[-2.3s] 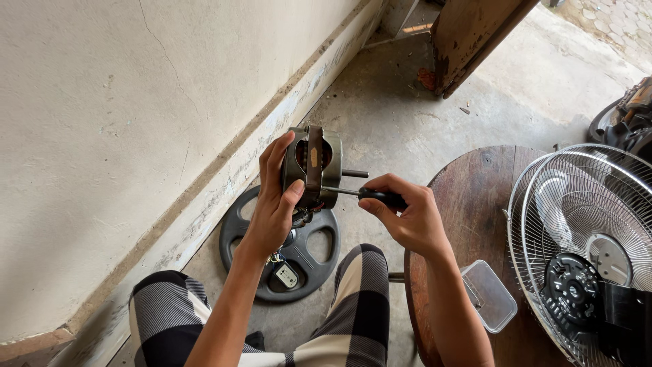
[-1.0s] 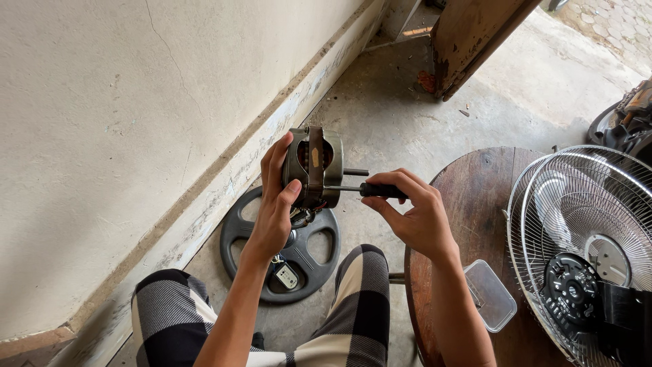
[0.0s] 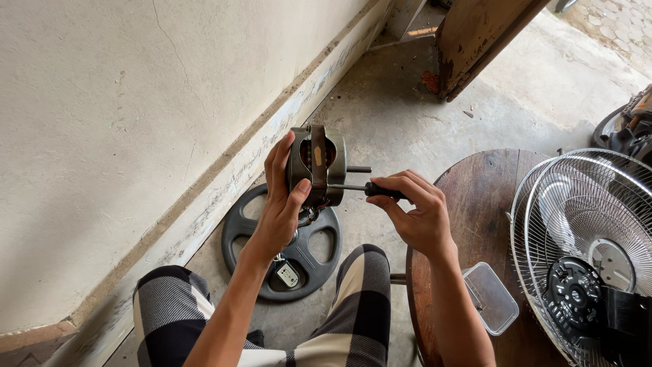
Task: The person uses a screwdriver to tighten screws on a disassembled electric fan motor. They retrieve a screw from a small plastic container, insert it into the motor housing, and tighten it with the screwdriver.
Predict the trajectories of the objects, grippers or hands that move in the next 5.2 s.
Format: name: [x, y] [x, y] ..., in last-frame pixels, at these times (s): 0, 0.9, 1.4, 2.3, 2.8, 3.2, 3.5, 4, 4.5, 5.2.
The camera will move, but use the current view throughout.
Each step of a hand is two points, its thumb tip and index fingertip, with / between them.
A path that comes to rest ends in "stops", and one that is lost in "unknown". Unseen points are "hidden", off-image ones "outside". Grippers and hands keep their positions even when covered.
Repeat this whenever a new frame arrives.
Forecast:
black-handled screwdriver: [370, 189] [369, 191] [368, 192] [365, 199] [369, 194] [375, 183] [374, 174] [371, 171] [375, 174] [376, 173]
left hand: [306, 180]/[292, 136] [304, 182]/[292, 136] [303, 183]/[292, 137] [302, 180]/[296, 135] [298, 178]/[292, 128] [337, 197]/[286, 143] [329, 190]/[288, 140] [312, 185]/[283, 135] [301, 184]/[285, 139] [324, 209]/[275, 150]
right hand: [369, 198]/[373, 182] [369, 200]/[370, 185] [367, 198]/[368, 188] [368, 196]/[362, 197] [370, 200]/[366, 193] [375, 189]/[370, 182] [379, 181]/[371, 173] [368, 183]/[367, 170] [361, 183]/[367, 158] [363, 182]/[365, 159]

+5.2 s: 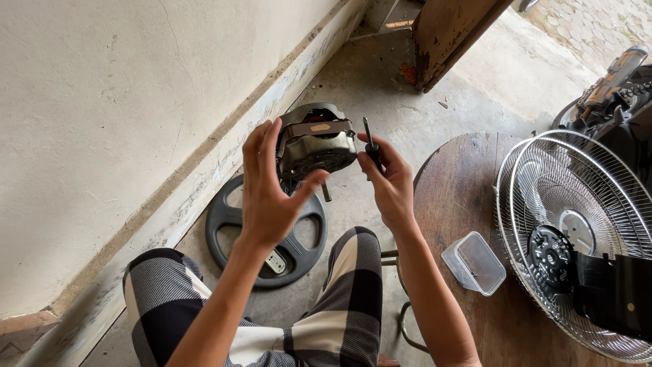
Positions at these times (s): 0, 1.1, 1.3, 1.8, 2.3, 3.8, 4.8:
metal fan motor: [317, 141] [308, 142] [307, 144] [303, 146] [302, 142] [298, 144] hidden
black-handled screwdriver: [372, 148] [368, 155] [365, 155] [358, 164] [352, 174] [515, 310] [491, 281]
left hand: [325, 179]/[276, 122] [300, 187]/[261, 149] [293, 183]/[278, 164] [271, 167]/[267, 160] [256, 167]/[237, 141] [450, 268]/[449, 262] [456, 260]/[451, 259]
right hand: [359, 156]/[361, 135] [341, 179]/[357, 145] [352, 166]/[358, 142] [346, 175]/[347, 156] [341, 186]/[344, 161] [499, 290]/[491, 288] [483, 270]/[477, 264]

